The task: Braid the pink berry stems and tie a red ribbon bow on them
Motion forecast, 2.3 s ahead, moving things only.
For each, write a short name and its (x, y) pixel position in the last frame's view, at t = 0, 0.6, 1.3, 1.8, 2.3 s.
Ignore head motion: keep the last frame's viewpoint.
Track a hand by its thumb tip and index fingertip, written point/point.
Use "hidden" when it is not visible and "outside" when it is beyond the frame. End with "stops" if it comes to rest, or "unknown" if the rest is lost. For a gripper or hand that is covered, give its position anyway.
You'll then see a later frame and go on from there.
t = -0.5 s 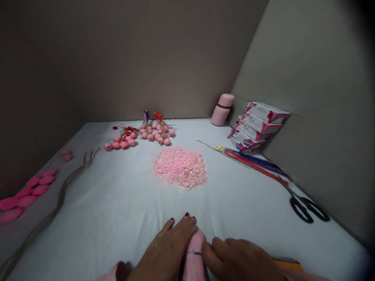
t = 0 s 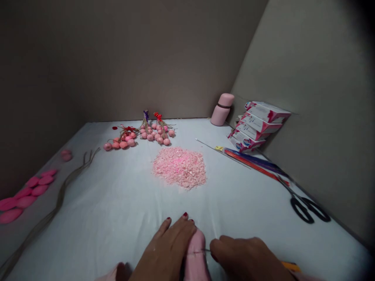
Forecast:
pink soap bar: (196, 256) (196, 256) (193, 269) stops
orange-handled craft knife: (286, 266) (306, 279) outside outside (295, 277)
left hand: (185, 250)/(202, 226) (189, 268)/(181, 221) (187, 279)/(201, 238) (183, 269)/(200, 237) (182, 261)/(198, 236)
right hand: (227, 253)/(224, 262) (233, 258)/(231, 263) (213, 280)/outside unknown

